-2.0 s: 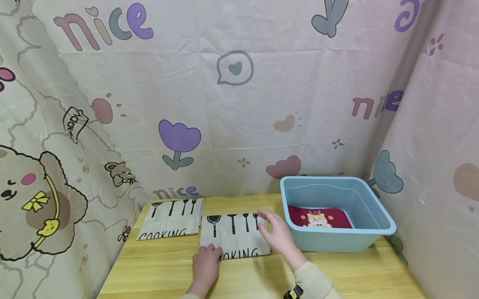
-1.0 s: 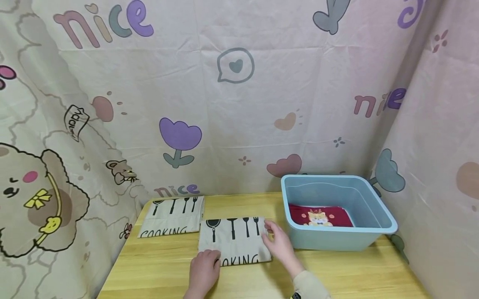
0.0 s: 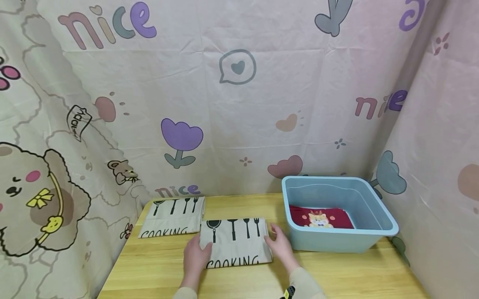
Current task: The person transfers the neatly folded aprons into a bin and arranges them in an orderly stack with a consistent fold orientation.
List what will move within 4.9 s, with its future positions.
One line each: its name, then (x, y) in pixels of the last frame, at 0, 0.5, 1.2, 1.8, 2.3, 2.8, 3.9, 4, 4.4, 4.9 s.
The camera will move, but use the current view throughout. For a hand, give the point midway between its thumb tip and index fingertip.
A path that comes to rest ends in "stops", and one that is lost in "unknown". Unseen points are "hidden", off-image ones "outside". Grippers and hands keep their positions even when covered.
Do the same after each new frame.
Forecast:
folded white cooking-print apron: (235, 243) (235, 243) (235, 242) (235, 243) (235, 243) (233, 242) (224, 223) (224, 221) (229, 215) (240, 210)
left hand: (198, 241) (195, 238) (195, 236) (195, 240) (195, 240) (192, 238) (179, 221) (179, 219) (182, 211) (192, 202)
right hand: (264, 233) (266, 230) (264, 232) (263, 234) (262, 233) (260, 229) (255, 209) (255, 207) (261, 200) (273, 195)

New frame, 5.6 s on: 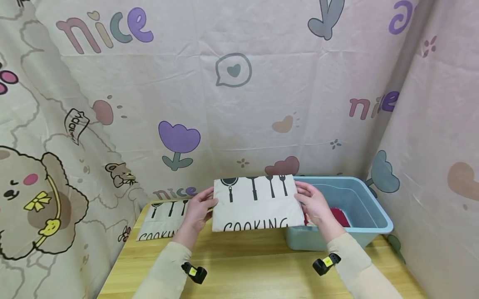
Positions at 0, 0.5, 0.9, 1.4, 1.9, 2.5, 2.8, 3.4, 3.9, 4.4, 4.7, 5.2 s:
folded white cooking-print apron: (256, 203) (275, 199) (292, 197) (308, 196) (320, 195) (329, 196) (330, 195) (320, 218) stops
left hand: (211, 195) (231, 190) (248, 188) (264, 187) (276, 186) (285, 186) (286, 186) (284, 190) (278, 189) (276, 189) (271, 191) (258, 198)
right hand: (291, 189) (310, 187) (326, 185) (342, 185) (354, 184) (363, 184) (364, 184) (368, 190) (360, 185) (355, 187) (352, 187) (342, 188)

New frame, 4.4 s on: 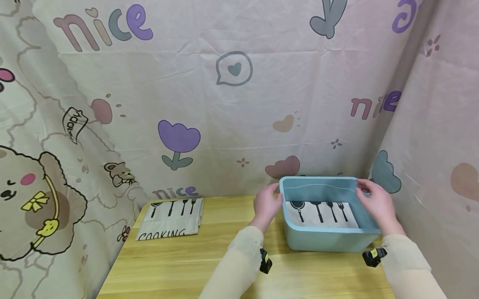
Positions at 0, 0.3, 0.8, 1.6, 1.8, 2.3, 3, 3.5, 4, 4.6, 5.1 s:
folded white cooking-print apron: (171, 219) (171, 219) (171, 219) (171, 219) (171, 219) (171, 219) (171, 219) (172, 221) (176, 226) (182, 229) (197, 233)
left hand: (276, 189) (271, 191) (258, 198) (227, 213) (219, 217) (202, 225) (184, 234) (185, 241) (191, 245) (200, 249) (215, 253)
right hand: (356, 187) (353, 188) (343, 189) (321, 194) (318, 195) (308, 195) (296, 199) (283, 200) (262, 206) (249, 217) (249, 224)

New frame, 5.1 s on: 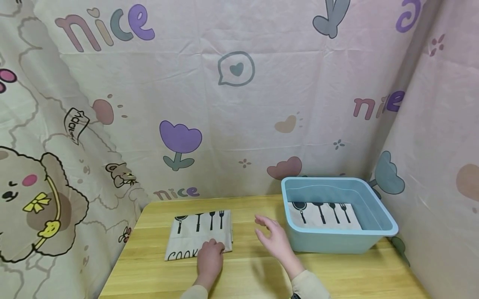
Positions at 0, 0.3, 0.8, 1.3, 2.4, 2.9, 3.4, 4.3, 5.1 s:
folded white cooking-print apron: (199, 234) (209, 237) (222, 239) (231, 245) stops
left hand: (216, 254) (225, 257) (238, 263) (248, 270) (204, 241) (193, 240) (191, 238) (194, 239) (198, 242)
right hand: (251, 225) (254, 228) (258, 234) (262, 238) stops

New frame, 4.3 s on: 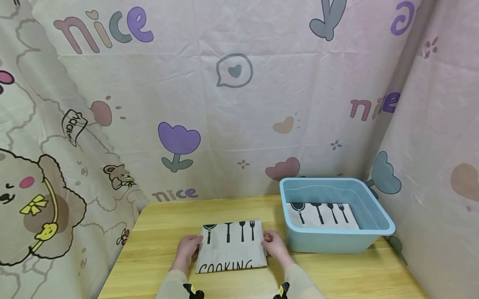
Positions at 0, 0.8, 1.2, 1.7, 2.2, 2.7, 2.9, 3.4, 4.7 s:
folded white cooking-print apron: (232, 246) (233, 246) (233, 245) (231, 245) (227, 236) (222, 224) (223, 220) (237, 212) (310, 205)
left hand: (193, 240) (197, 244) (197, 241) (195, 241) (188, 232) (181, 221) (181, 217) (192, 207) (267, 198)
right hand: (260, 240) (259, 240) (259, 240) (258, 240) (255, 229) (252, 217) (254, 212) (269, 202) (342, 195)

